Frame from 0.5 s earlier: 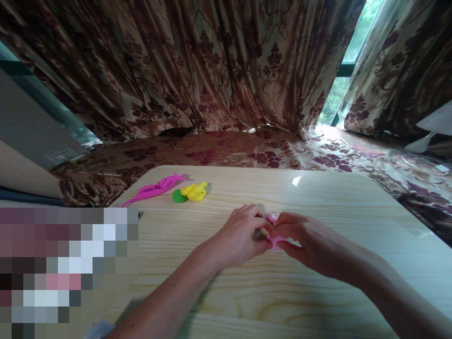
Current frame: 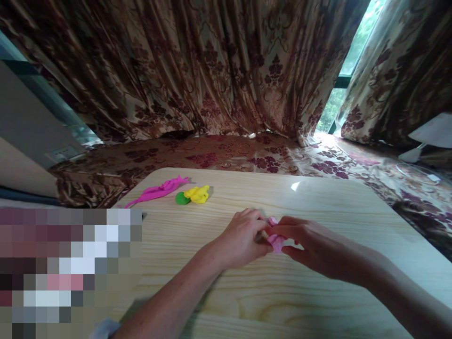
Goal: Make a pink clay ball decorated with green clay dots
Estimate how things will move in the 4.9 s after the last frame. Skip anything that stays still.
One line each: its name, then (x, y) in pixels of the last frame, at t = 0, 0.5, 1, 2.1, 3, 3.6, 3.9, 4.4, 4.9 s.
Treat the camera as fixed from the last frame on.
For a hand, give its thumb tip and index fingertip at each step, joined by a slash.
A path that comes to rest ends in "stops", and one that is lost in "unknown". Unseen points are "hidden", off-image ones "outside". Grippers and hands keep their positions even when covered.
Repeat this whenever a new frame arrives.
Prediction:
left hand: (276, 249)/(273, 240) (276, 252)/(271, 240) (279, 243)/(281, 236) (277, 234)/(278, 239) (270, 235)/(274, 239) (262, 221)/(268, 224) (265, 224)/(272, 229) (265, 226)/(271, 233) (269, 228)/(273, 235)
right hand: (282, 245)/(276, 244) (272, 241)/(272, 249) (295, 229)/(281, 229) (292, 240)/(284, 248) (286, 232)/(280, 235) (283, 240)/(279, 241) (279, 241)/(282, 247) (283, 242)/(276, 247) (277, 240)/(284, 249)

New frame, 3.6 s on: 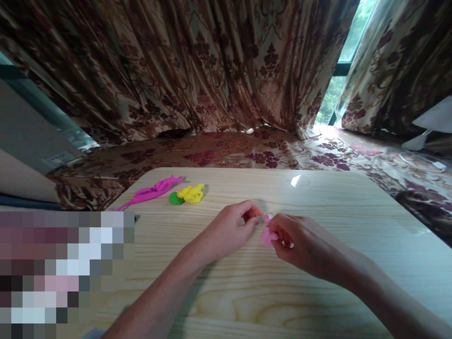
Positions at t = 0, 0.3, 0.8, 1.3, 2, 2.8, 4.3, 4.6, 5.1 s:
left hand: (255, 221)/(262, 223) (259, 223)/(266, 228) (259, 226)/(266, 233) (263, 227)/(268, 234) (262, 229)/(264, 240) (264, 236)/(264, 242) (277, 245)/(269, 240) (276, 246)/(266, 242) (269, 244)/(267, 241)
right hand: (278, 240)/(275, 240) (275, 240)/(277, 247) (279, 241)/(271, 247) (272, 239)/(280, 249) (279, 241)/(276, 251) (287, 240)/(278, 244) (274, 239)/(276, 249) (277, 233)/(283, 239) (275, 240)/(271, 243)

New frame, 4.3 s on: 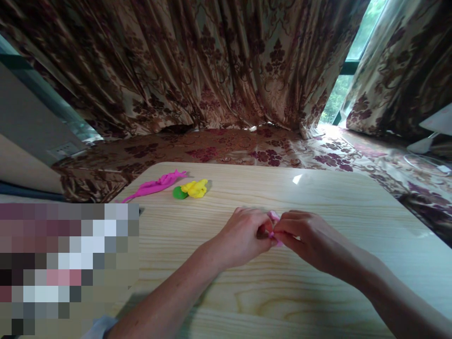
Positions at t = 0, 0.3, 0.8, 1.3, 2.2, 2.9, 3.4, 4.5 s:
light pink shaped clay piece: (275, 238) (278, 239) (273, 234) (272, 234) (274, 238) (276, 238) (245, 205) (240, 201)
light pink clay lump: (274, 216) (274, 216) (274, 216) (274, 216) (274, 216) (274, 216) (274, 216) (284, 216)
left hand: (280, 241)/(273, 236) (279, 242)/(269, 238) (272, 240)/(271, 237) (272, 240)/(269, 236) (267, 237)/(267, 233) (275, 233)/(274, 234) (247, 208)/(250, 211) (285, 210)/(292, 227)
right hand: (277, 235)/(279, 245) (281, 229)/(286, 236) (279, 236)/(275, 239) (278, 235)/(274, 236) (283, 239)/(277, 240) (295, 226)/(279, 220) (296, 212)/(284, 211) (286, 221)/(283, 222)

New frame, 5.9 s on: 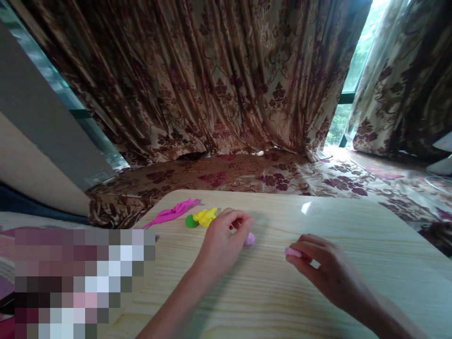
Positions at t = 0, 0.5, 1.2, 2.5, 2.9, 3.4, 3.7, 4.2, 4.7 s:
light pink clay lump: (293, 252) (290, 243) (286, 244) (288, 242) (289, 247) (293, 249) (295, 252) (289, 247) (287, 245)
left hand: (256, 224)/(258, 229) (288, 239)/(294, 247) (286, 240)/(291, 243) (283, 240)/(285, 244) (283, 238)/(290, 236) (291, 251)/(302, 245) (300, 261)/(306, 257) (283, 242)/(289, 260) (287, 241)/(294, 252)
right hand: (292, 256)/(293, 266) (291, 251)/(286, 250) (288, 252)/(282, 244) (289, 252)/(282, 238) (290, 255)/(295, 270) (292, 251)/(291, 263) (297, 248)/(300, 269) (294, 248)/(289, 245) (289, 252)/(285, 239)

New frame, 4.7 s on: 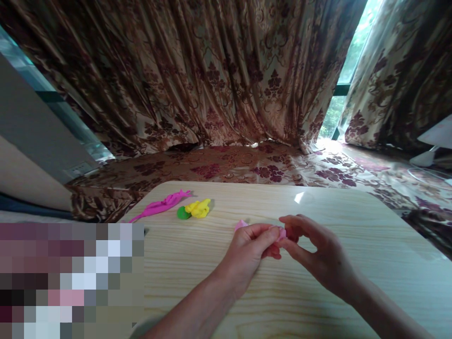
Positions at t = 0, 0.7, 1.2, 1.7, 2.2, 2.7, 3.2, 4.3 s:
left hand: (282, 229)/(288, 240) (279, 239)/(284, 251) (281, 229)/(290, 251) (282, 235)/(287, 241) (283, 230)/(287, 249) (284, 236)/(291, 253) (272, 223)/(280, 249) (275, 226)/(278, 238)
right hand: (283, 241)/(279, 228) (279, 253)/(268, 230) (285, 242)/(282, 247) (280, 250)/(271, 230) (288, 238)/(282, 236) (279, 249)/(269, 231) (279, 247)/(277, 248) (281, 241)/(278, 235)

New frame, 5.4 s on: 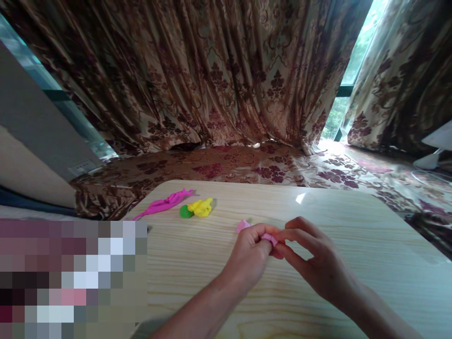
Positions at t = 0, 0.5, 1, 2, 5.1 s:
light pink clay lump: (269, 239) (269, 235) (285, 246) (283, 238) (198, 241)
left hand: (277, 241)/(288, 234) (280, 227)/(287, 240) (286, 248)/(298, 238) (282, 229)/(291, 246) outside/(18, 300)
right hand: (282, 244)/(277, 241) (282, 250)/(278, 230) (279, 253)/(276, 250) (280, 247)/(273, 227) unknown

